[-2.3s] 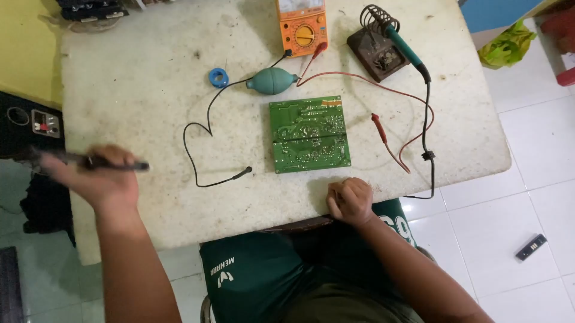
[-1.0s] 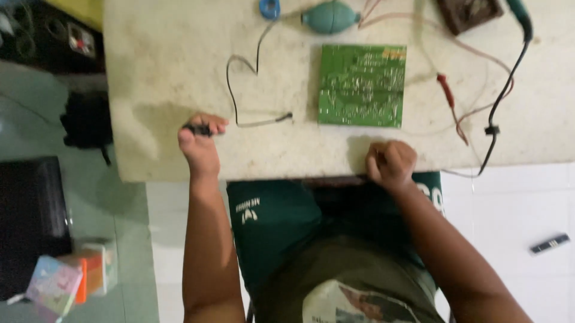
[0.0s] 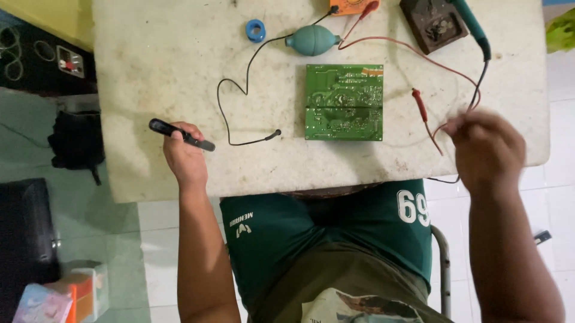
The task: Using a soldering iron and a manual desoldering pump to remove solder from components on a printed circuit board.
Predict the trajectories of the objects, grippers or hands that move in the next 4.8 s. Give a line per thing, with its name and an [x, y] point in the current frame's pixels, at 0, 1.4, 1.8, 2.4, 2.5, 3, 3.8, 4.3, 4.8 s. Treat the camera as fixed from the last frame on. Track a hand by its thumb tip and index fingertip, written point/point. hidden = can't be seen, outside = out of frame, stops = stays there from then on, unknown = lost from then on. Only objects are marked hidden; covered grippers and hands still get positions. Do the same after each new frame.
black desoldering pump: [182, 135] [311, 149] [303, 153] [295, 172] [291, 180] [287, 175] [301, 142] stops
teal-handled soldering iron: [466, 15] [538, 171] [525, 183] [410, 190] [400, 184] [402, 171] [395, 166] stops
green printed circuit board: [344, 102] [344, 102] [347, 103] [339, 121] stops
left hand: [177, 132]/[190, 133] [320, 152]/[313, 154] [315, 137]/[314, 140] [310, 155]/[300, 153] [299, 163]/[289, 161] [294, 162]/[283, 166] [310, 140]/[300, 139] [312, 136]/[304, 132] [309, 135]/[307, 134]
right hand: [472, 133]/[463, 117] [566, 201]/[574, 193] outside [435, 198]/[422, 177] [405, 192]/[404, 181] [400, 166]/[402, 165] [394, 165]/[397, 166] stops

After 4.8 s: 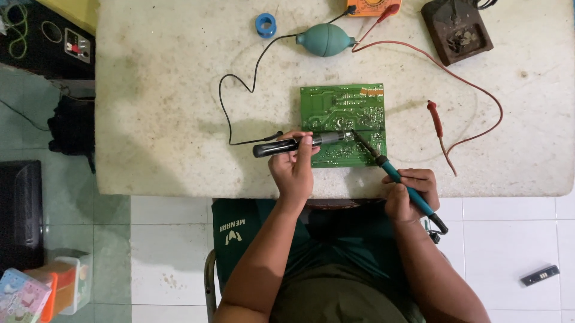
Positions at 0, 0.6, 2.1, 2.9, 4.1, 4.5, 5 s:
black desoldering pump: [301, 144] [234, 189] [231, 185] [294, 153] [297, 146] stops
teal-handled soldering iron: [399, 180] [400, 177] [406, 172] [402, 169] stops
left hand: [308, 139]/[306, 138] [230, 192]/[251, 193] [247, 181]/[243, 179] [299, 155]/[299, 147] [302, 144]/[300, 139] stops
right hand: [396, 182]/[400, 182] [405, 183]/[409, 181] [411, 181]/[409, 175] [403, 172]/[412, 173] stops

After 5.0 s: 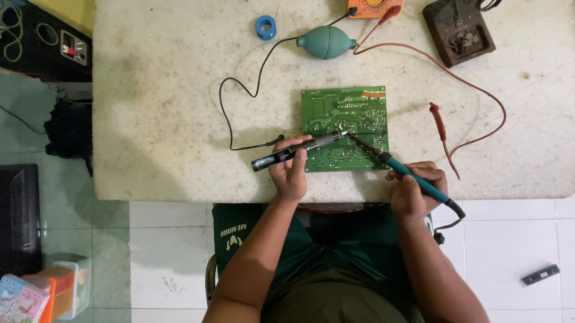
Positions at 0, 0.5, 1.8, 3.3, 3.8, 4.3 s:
black desoldering pump: [297, 150] [297, 149] [228, 191] [251, 176] [224, 180] [262, 168]
left hand: [304, 149]/[301, 143] [304, 149]/[301, 142] [230, 193]/[234, 192] [267, 176]/[268, 173] [226, 174]/[233, 173] [259, 163]/[264, 161]

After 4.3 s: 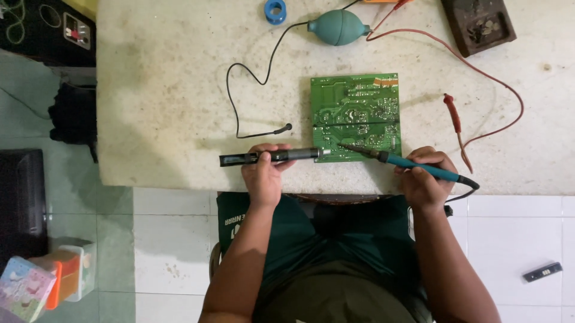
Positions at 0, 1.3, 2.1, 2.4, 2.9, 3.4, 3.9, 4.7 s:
black desoldering pump: [271, 157] [277, 156] [279, 157] [279, 157] [277, 156] [233, 183] [251, 182] [276, 181]
left hand: [268, 151]/[273, 149] [278, 154]/[279, 149] [279, 154]/[282, 149] [279, 154]/[282, 149] [276, 153]/[281, 149] [233, 184]/[234, 183] [213, 209]/[264, 193] [280, 182]/[276, 170]

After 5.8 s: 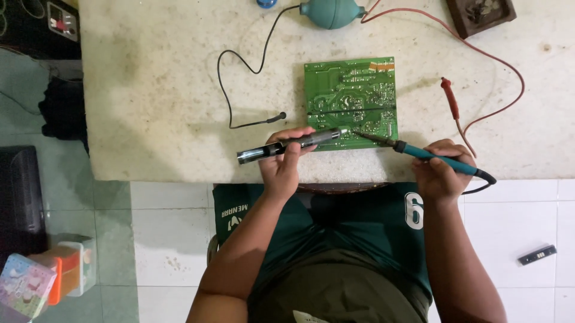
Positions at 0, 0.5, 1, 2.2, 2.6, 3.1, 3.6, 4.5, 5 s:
black desoldering pump: [290, 145] [294, 143] [293, 145] [241, 176] [251, 178] [285, 171] [247, 171] [316, 132] [327, 128]
teal-handled soldering iron: [421, 154] [420, 153] [419, 154] [423, 154] [423, 154] [424, 154] [439, 162] stops
left hand: [297, 145]/[301, 135] [298, 142]/[301, 134] [297, 142]/[300, 136] [224, 193]/[258, 181] [226, 193]/[267, 187] [291, 176]/[296, 176] [262, 170]/[271, 161] [328, 132]/[327, 123] [336, 129]/[337, 119]
right hand: [431, 159]/[433, 154] [428, 158]/[431, 152] [426, 157]/[428, 152] [431, 160]/[433, 155] [431, 160]/[432, 154] [431, 161]/[432, 154] [450, 172]/[448, 167] stops

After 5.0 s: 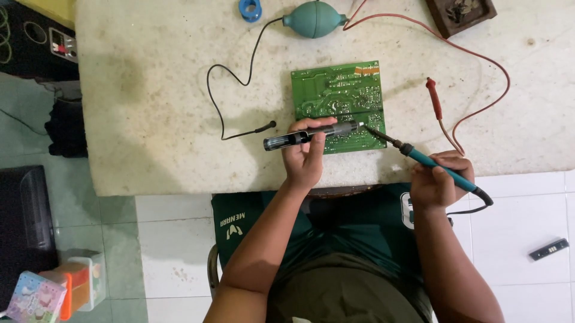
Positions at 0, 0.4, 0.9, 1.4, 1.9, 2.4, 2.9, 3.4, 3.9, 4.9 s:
black desoldering pump: [312, 135] [314, 135] [314, 133] [313, 131] [313, 131] [314, 129] [315, 129] [309, 130] [253, 160] [245, 181]
left hand: [320, 136]/[321, 126] [324, 135]/[324, 126] [324, 134]/[324, 125] [322, 131]/[323, 122] [322, 130]/[322, 123] [323, 129]/[325, 121] [323, 128]/[326, 121] [319, 127]/[323, 123] [234, 175]/[267, 165] [227, 192]/[261, 179]

